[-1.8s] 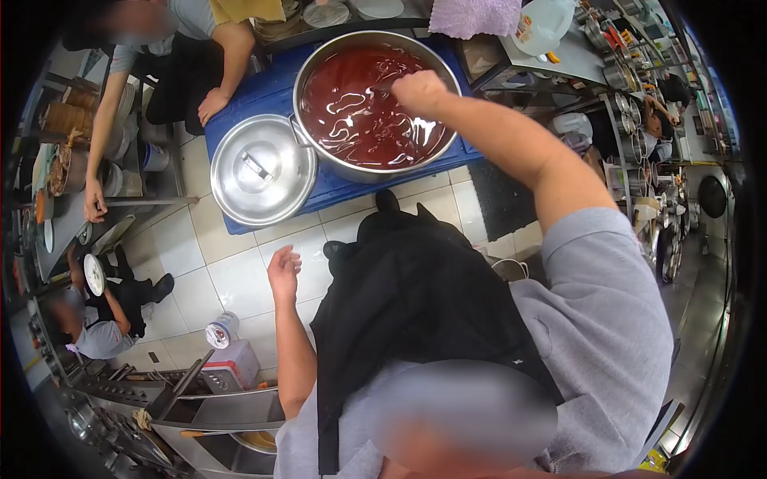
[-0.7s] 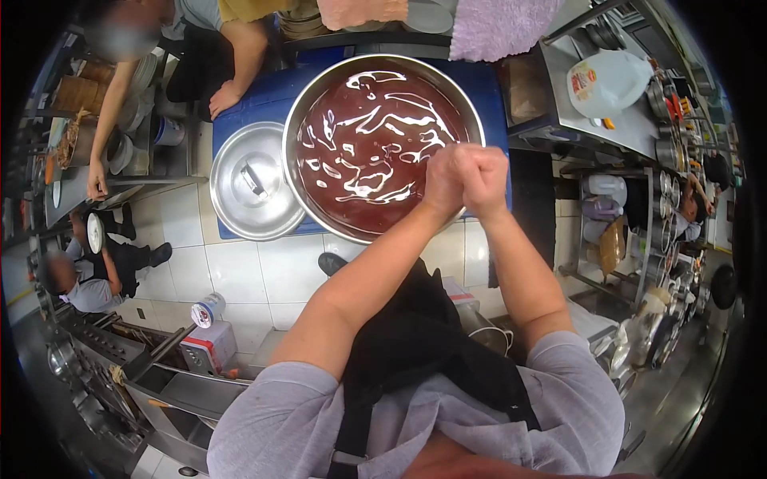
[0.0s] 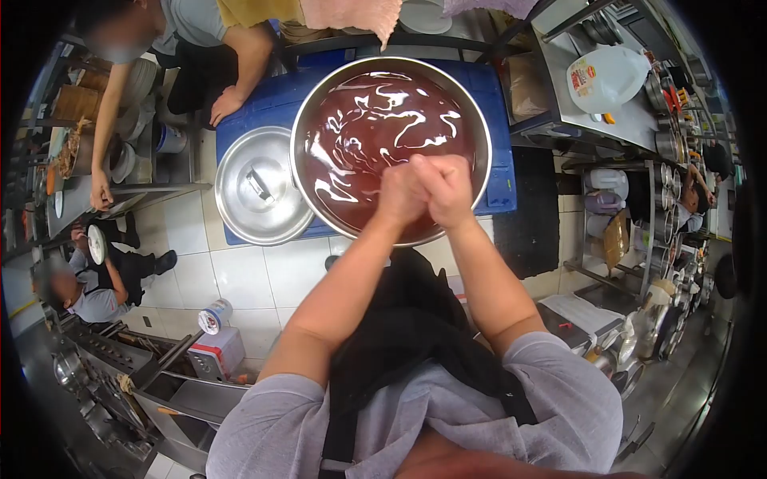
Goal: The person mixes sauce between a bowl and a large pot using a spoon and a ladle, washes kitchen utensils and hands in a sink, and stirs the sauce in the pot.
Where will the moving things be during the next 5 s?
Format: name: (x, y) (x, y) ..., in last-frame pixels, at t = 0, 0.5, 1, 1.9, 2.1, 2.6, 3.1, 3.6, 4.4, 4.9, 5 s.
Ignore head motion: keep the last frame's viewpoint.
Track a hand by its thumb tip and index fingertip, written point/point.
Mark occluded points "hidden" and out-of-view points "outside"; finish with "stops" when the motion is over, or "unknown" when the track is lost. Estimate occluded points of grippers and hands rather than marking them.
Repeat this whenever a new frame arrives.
long-handled metal stirring spoon: hidden hidden hidden (425, 157) (469, 165) (434, 168) (436, 213) (440, 221) (439, 151) (435, 112) (430, 109)
left hand: (434, 181)/(431, 177) (428, 143)/(424, 139) (458, 150)/(454, 149) (469, 162)/(465, 152) (471, 173)/(468, 158) (289, 219)/(273, 190) (240, 334)/(234, 325) (166, 296)/(202, 245) (174, 317)/(190, 286) unknown
right hand: (413, 161)/(425, 192) (404, 136)/(410, 159) (426, 134)/(426, 154) (499, 138)/(489, 153) (473, 171)/(480, 157) (457, 183)/(453, 170) (461, 223)/(465, 210) (488, 244)/(488, 228) (533, 214)/(535, 189) (539, 174)/(518, 133) (527, 163)/(503, 127)

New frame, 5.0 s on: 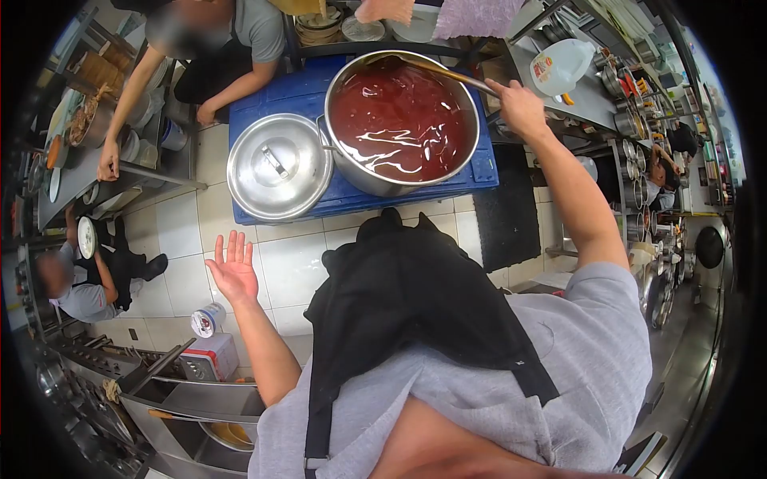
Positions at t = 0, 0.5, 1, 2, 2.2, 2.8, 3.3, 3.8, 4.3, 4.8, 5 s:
long-handled metal stirring spoon: (441, 71) (425, 92) (449, 118) (445, 112) (446, 127) (438, 123) (447, 137) (448, 137) (451, 133) (452, 147) (452, 139)
left hand: (203, 260)/(220, 237) (200, 264)/(216, 243) (215, 302)/(226, 285) (220, 277)/(232, 262) (216, 274)/(229, 257) (215, 285)/(227, 269) (215, 279)/(227, 263) (212, 272)/(225, 254) stops
right hand: (507, 100)/(489, 80) (449, 92)/(452, 91) (463, 121)/(464, 116) (461, 119)/(461, 112) (465, 131)/(458, 126) (460, 128)/(458, 126) (465, 136)/(463, 132) (465, 136)/(466, 134) (467, 137)/(472, 135) (469, 148)/(467, 145) (478, 143)/(468, 138)

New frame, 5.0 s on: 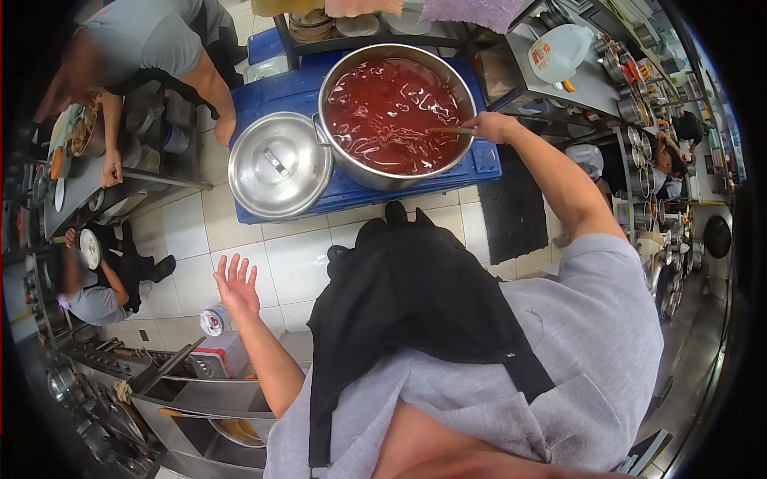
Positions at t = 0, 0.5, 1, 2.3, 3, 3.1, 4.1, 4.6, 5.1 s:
long-handled metal stirring spoon: (448, 131) (450, 143) (442, 137) (443, 118) (447, 145) (444, 146) (448, 134) (448, 131) (458, 128)
left hand: (212, 273)/(224, 256) (212, 275)/(224, 258) (214, 275)/(225, 259) (218, 269)/(230, 253) (230, 276)/(238, 267) (234, 279)/(242, 271) (229, 278)/(236, 269) unknown
right hand: (474, 133)/(464, 129) (470, 143)/(461, 142) (460, 137)/(448, 133) (460, 126)/(452, 117) (462, 146)/(454, 144) (460, 146)/(449, 144) (466, 138)/(462, 133) (468, 135)/(462, 133) (473, 127)/(471, 125)

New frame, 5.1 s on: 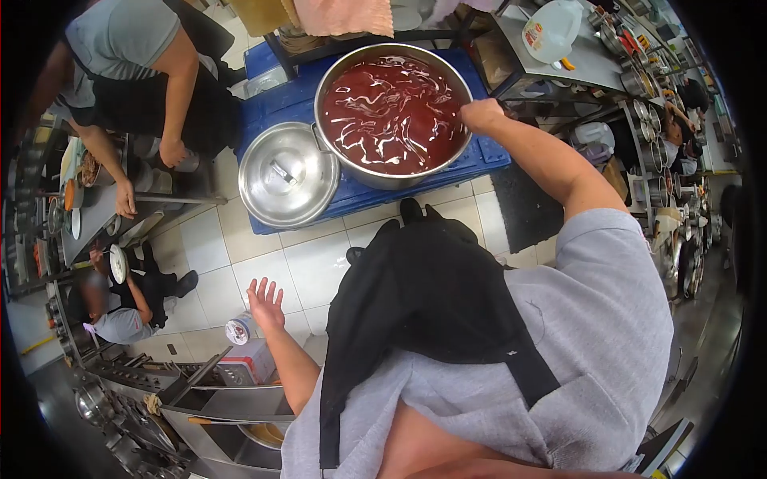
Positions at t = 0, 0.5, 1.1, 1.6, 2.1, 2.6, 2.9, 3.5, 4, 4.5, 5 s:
long-handled metal stirring spoon: (455, 121) (452, 115) (455, 117) (446, 111) (441, 112) (445, 115) (460, 124) (453, 119) (439, 110) (453, 134) (435, 96)
left hand: (246, 290)/(254, 280) (240, 292)/(247, 282) (253, 287)/(259, 278) (251, 301)/(257, 292) (246, 297)/(252, 287) (246, 300)/(252, 289) (259, 308)/(265, 299) (252, 311)/(260, 300) (247, 321)/(253, 309) (236, 302)/(243, 290) (248, 304)/(256, 293)
right hand: (470, 118)/(469, 116) (471, 118)/(461, 112) (483, 121)/(467, 114) (485, 126)/(470, 114) (485, 126)/(467, 112) (479, 123)/(463, 111) (476, 124)/(468, 123) (475, 123)/(463, 119) (472, 127)/(458, 116) (472, 132)/(464, 130) (473, 114)/(458, 98)

